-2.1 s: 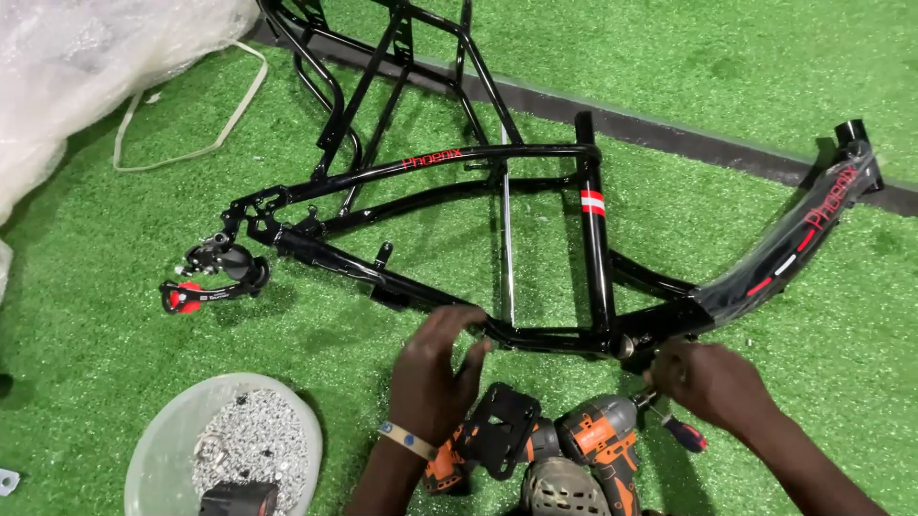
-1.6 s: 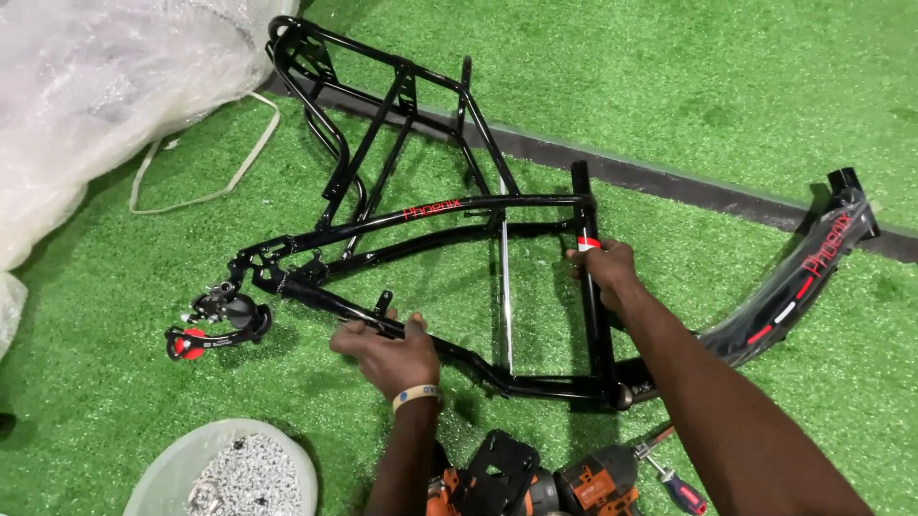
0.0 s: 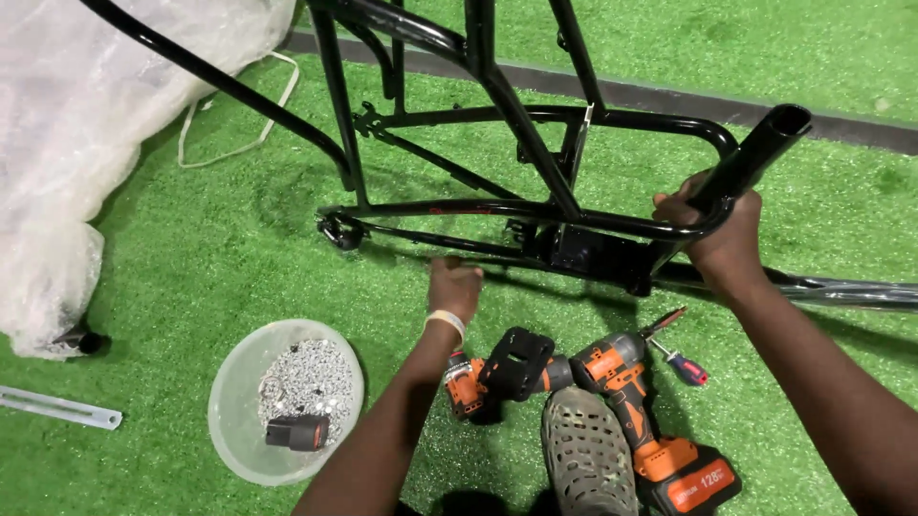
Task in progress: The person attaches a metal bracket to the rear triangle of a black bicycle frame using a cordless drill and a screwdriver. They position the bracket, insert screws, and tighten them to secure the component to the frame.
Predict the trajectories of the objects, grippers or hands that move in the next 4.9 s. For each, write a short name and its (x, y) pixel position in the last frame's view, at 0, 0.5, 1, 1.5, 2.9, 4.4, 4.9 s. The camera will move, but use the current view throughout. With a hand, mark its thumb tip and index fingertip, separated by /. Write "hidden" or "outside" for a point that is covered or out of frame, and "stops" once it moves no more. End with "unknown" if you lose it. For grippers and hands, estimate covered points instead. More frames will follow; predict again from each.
black rectangular bracket plate: (516, 363) (529, 342) (605, 319) (609, 312) (581, 279) (578, 249) (578, 247)
left hand: (478, 270)/(453, 260) (514, 346)/(524, 340) (576, 321)/(564, 302) (555, 309)/(578, 298) (588, 317)/(590, 314) (560, 270)/(552, 266) (565, 263)/(554, 262)
right hand: (669, 202)/(679, 198) (657, 292)/(687, 278) (636, 332)/(648, 315) (652, 335)/(650, 309) (573, 309)/(601, 261) (578, 267)/(581, 230) (574, 269)/(581, 226)

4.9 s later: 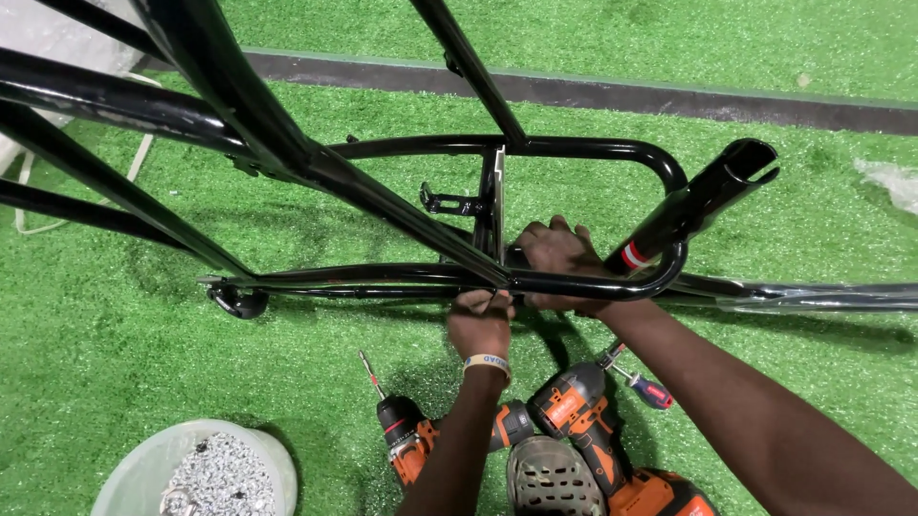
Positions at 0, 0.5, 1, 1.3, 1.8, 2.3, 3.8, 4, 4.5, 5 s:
left hand: (509, 297)/(497, 296) (506, 300)/(494, 302) (497, 302)/(485, 311) (497, 303)/(485, 311) (499, 299)/(488, 310) (512, 298)/(495, 302) (514, 294)/(489, 307) (515, 293)/(499, 306) (503, 298)/(488, 312) (486, 304)/(481, 314)
right hand: (519, 305)/(521, 254) (522, 297)/(526, 265) (526, 322)/(528, 277) (525, 314)/(528, 280) (522, 305)/(532, 278) (519, 267)/(515, 243) (525, 302)/(525, 250) (538, 303)/(530, 258) (527, 308)/(531, 272) (527, 304)/(535, 253)

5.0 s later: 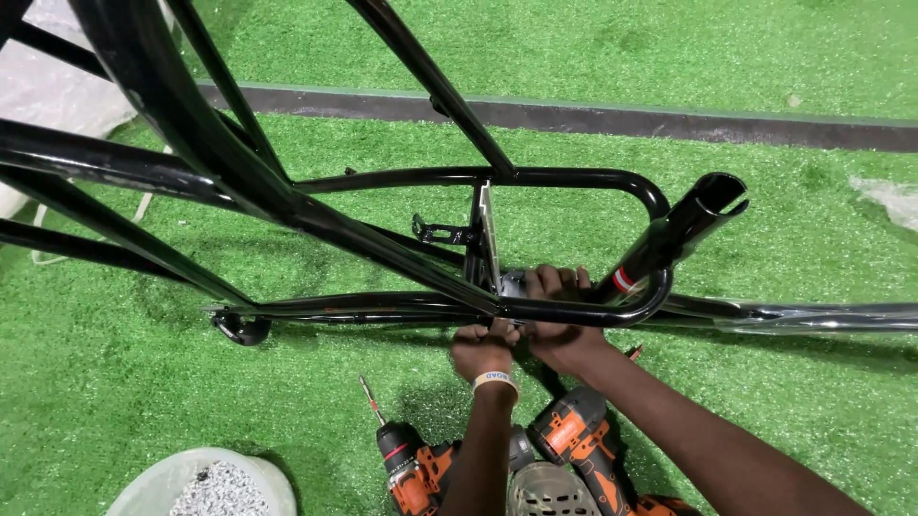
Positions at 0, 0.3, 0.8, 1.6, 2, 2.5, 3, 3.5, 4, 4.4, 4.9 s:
left hand: (484, 327)/(479, 337) (480, 332)/(478, 337) (477, 327)/(492, 317) (484, 334)/(475, 339) (501, 332)/(481, 329) (510, 324)/(484, 327) (509, 325)/(485, 314) (496, 340)/(485, 312) (501, 312)/(485, 311) (502, 297)/(493, 309) (516, 321)/(505, 330)
right hand: (523, 328)/(528, 276) (521, 327)/(530, 278) (521, 328)/(531, 281) (527, 286)/(539, 279) (527, 269)/(526, 277) (524, 270)/(531, 269) (517, 249)/(524, 262) (526, 247)/(529, 266) (548, 256)/(527, 262) (523, 263)/(507, 257) (511, 285)/(509, 281)

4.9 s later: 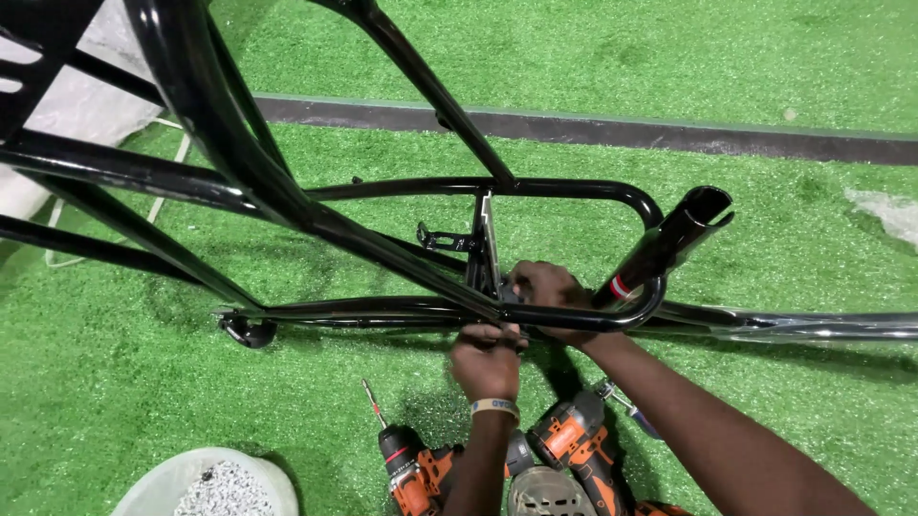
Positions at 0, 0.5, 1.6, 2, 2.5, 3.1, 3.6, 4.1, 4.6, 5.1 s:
left hand: (516, 326)/(506, 335) (513, 325)/(500, 327) (496, 329)/(500, 326) (485, 337)/(509, 330) (495, 327)/(496, 327) (503, 326)/(515, 334) (507, 325)/(484, 336) (488, 317)/(486, 301) (477, 265)/(483, 255) (474, 260)/(496, 268)
right hand: (511, 291)/(510, 287) (520, 286)/(521, 289) (517, 282)/(520, 285) (508, 271)/(512, 278) (516, 287)/(522, 288) (510, 273)/(511, 270) (517, 277)/(518, 281) stops

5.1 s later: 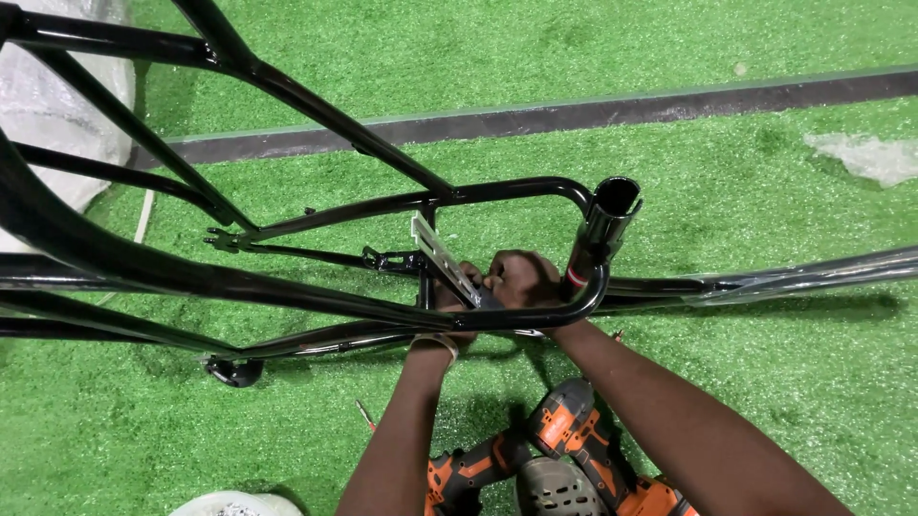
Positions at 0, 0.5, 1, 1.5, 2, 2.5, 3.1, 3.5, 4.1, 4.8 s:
left hand: (453, 266)/(476, 270) (468, 338)/(458, 338) (475, 345)/(457, 330) (484, 334)/(465, 330) (487, 334)/(466, 314) (480, 328)/(464, 309) (477, 330)/(466, 317) (477, 338)/(473, 340) (481, 317)/(474, 330) (476, 333)/(469, 327)

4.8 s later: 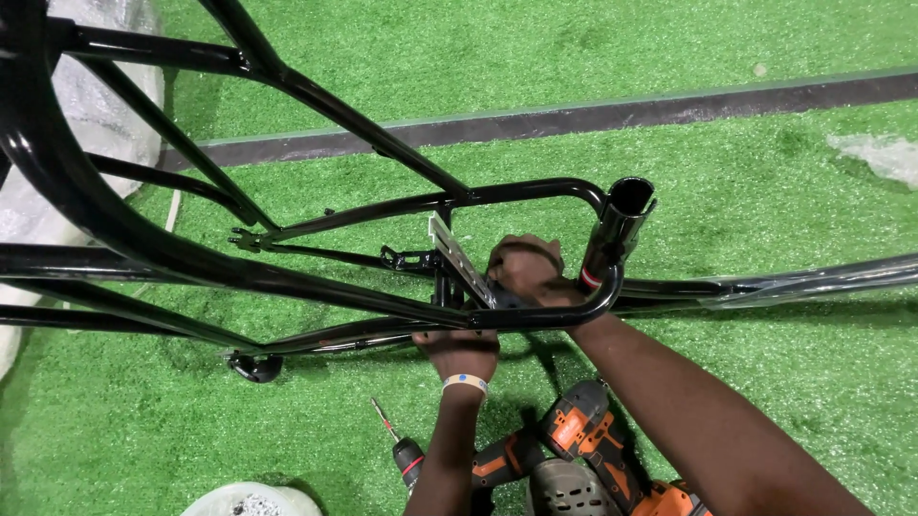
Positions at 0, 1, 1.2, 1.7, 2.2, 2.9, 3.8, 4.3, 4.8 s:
black rectangular bracket plate: (509, 307) (512, 302) (512, 303) (507, 297) (506, 289) (508, 297) (512, 298) (511, 297) (528, 303)
left hand: (483, 331)/(477, 325) (487, 331)/(482, 327) (487, 343)/(476, 336) (503, 331)/(496, 333) (507, 336)/(509, 336) (503, 333)/(505, 338) (502, 326)/(489, 343) (508, 320)/(493, 333) (498, 325)/(490, 332)
right hand: (493, 271)/(491, 272) (496, 275)/(494, 275) (503, 281)/(499, 282) (507, 282)/(498, 287) (501, 285)/(496, 278) (500, 290)/(508, 284) (505, 328)/(508, 291) (513, 333)/(506, 283) (525, 372)/(527, 354)

